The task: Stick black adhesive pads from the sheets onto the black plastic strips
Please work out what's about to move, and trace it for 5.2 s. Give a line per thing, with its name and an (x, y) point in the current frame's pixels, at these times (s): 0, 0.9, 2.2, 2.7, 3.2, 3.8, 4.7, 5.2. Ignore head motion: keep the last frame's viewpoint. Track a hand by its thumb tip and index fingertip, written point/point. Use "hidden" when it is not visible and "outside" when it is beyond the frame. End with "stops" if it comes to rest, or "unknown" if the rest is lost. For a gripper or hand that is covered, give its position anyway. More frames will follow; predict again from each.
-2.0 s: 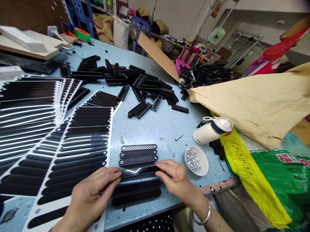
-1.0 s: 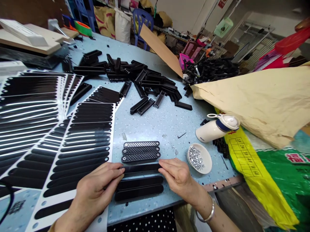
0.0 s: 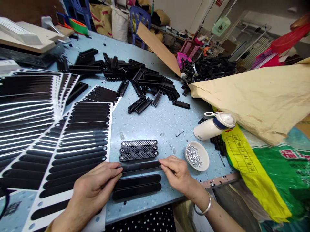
sheet of black adhesive pads: (80, 157) (64, 180) (72, 168) (70, 155) stops
black plastic strip: (139, 168) (138, 176) stops
black plastic strip: (139, 156) (139, 156) (139, 156) (139, 156) (139, 156) (137, 159) (135, 163) (135, 163)
black adhesive pad: (139, 166) (137, 174) stops
black adhesive pad: hidden outside (103, 162) (121, 200) (151, 164) (153, 155) (135, 162) (135, 162)
left hand: (118, 174)/(124, 172) outside outside/(10, 225) (107, 208)/(107, 209) (106, 173)/(103, 162) (116, 164)/(116, 159) (115, 165)/(121, 160) (116, 164)/(122, 159)
right hand: (162, 166)/(155, 162) outside (98, 155)/(91, 166) (114, 218)/(110, 207) (162, 173)/(157, 170) (162, 160)/(158, 156) (149, 162)/(144, 159) (148, 162)/(144, 160)

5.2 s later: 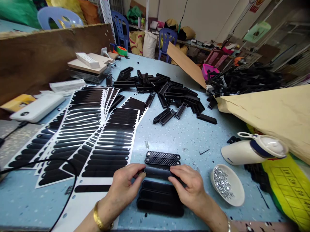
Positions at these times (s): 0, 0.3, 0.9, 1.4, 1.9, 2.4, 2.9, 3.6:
sheet of black adhesive pads: (108, 155) (108, 155) (108, 155) (108, 155) (108, 155) (108, 155) (108, 155) (107, 178)
black adhesive pad: (93, 188) (93, 188) (93, 188) (93, 188) (93, 188) (93, 188) (93, 188) (82, 227)
left hand: (143, 171)/(149, 167) (144, 171)/(148, 168) (145, 173)/(154, 170) (144, 173)/(154, 170) (146, 173)/(154, 170) (129, 186)/(134, 175) outside outside
right hand: (172, 176)/(168, 172) (172, 176)/(168, 171) (172, 174)/(167, 170) (172, 174)/(168, 169) (173, 175)/(169, 168) (156, 215)/(150, 209) outside outside

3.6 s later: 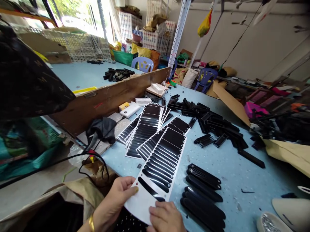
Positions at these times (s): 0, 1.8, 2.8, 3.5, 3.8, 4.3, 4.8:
sheet of black adhesive pads: (160, 168) (163, 151) stops
black plastic strip: (204, 179) (204, 179) (198, 173) (199, 179) stops
black adhesive pad: (150, 189) (203, 191) (217, 177) (202, 176) stops
left hand: (143, 186)/(141, 192) (200, 179)/(193, 186) (193, 167)/(193, 163) (192, 168)/(196, 168) (193, 168)/(196, 168) (192, 169)/(196, 168) (195, 168)/(200, 170)
right hand: (148, 224)/(150, 222) (217, 205)/(214, 197) (229, 183)/(225, 180) (217, 183)/(213, 179) (216, 183)/(212, 179) (214, 182)/(210, 179) (215, 181)/(209, 178)

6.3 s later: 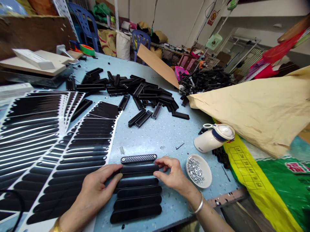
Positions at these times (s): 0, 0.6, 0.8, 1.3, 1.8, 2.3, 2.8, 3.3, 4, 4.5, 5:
sheet of black adhesive pads: (75, 172) (75, 172) (75, 172) (75, 172) (75, 172) (75, 172) (75, 172) (75, 212) (67, 206) (67, 193) (67, 181)
black adhesive pad: hidden hidden hidden hidden (52, 220) (52, 220) (52, 220) (52, 220) outside (137, 156) (117, 222)
left hand: (120, 173)/(124, 167) (121, 173)/(124, 166) (121, 172)/(125, 167) (121, 174)/(125, 168) (121, 173)/(125, 168) (119, 173)/(124, 169) (21, 231)/(36, 215) outside outside unknown
right hand: (154, 173)/(153, 163) (152, 171)/(153, 166) (152, 171)/(153, 168) (152, 170)/(152, 168) (155, 161)/(154, 172) (147, 163)/(151, 174) outside outside outside (130, 171)/(129, 170) outside/(120, 225)

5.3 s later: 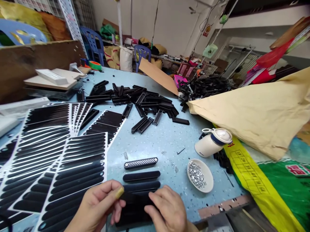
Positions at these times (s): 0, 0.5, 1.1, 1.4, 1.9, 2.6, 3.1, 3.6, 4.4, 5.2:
black adhesive pad: (136, 199) (149, 174) (138, 164) (137, 164) (137, 165) (137, 164) (137, 164) (137, 165) (139, 163) (140, 163)
left hand: (127, 188)/(124, 199) (127, 175)/(128, 176) (123, 168)/(127, 163) (123, 168)/(127, 164) (123, 168)/(126, 164) (124, 168)/(127, 164) (123, 169)/(127, 164) (125, 169)/(128, 163) stops
right hand: (153, 205)/(148, 197) (157, 175)/(154, 176) (150, 164)/(146, 162) (149, 164)/(145, 163) (148, 164)/(146, 164) (148, 164)/(146, 165) (149, 164)/(146, 165) (149, 164)/(146, 165) (149, 163)/(146, 159) (154, 159)/(154, 160)

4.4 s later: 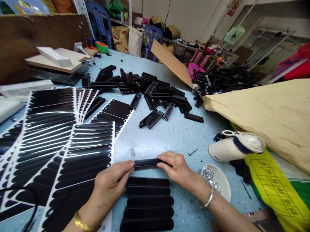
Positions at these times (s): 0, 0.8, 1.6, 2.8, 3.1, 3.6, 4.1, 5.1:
black plastic strip: (147, 225) (147, 225) (147, 225) (143, 231) (144, 219) (146, 204) stops
black plastic strip: (148, 212) (148, 212) (148, 212) (146, 222) (144, 206) (142, 183) (146, 194) (146, 194)
black plastic strip: (150, 201) (150, 201) (150, 201) (146, 207) (154, 208) (143, 175) stops
black plastic strip: (148, 191) (148, 191) (148, 191) (147, 196) (152, 203) (145, 166) (145, 166) (144, 160)
black plastic strip: (148, 182) (148, 182) (153, 186) (149, 189) (151, 198) (146, 156) (146, 156) (145, 151)
black plastic strip: (147, 164) (148, 163) (153, 178) (153, 183) (152, 188) (143, 136) stops
left hand: (132, 168)/(136, 164) (132, 168)/(136, 163) (145, 193)/(155, 179) outside/(137, 180) (126, 208)/(130, 186) (136, 180)/(129, 194) (130, 157)/(121, 166) (126, 162)/(131, 141)
right hand: (158, 164)/(154, 158) (163, 159)/(163, 159) (160, 173)/(153, 170) (166, 231)/(169, 188) (179, 194)/(170, 189) (162, 171)/(163, 181) (162, 159)/(164, 158) (159, 151)/(160, 146)

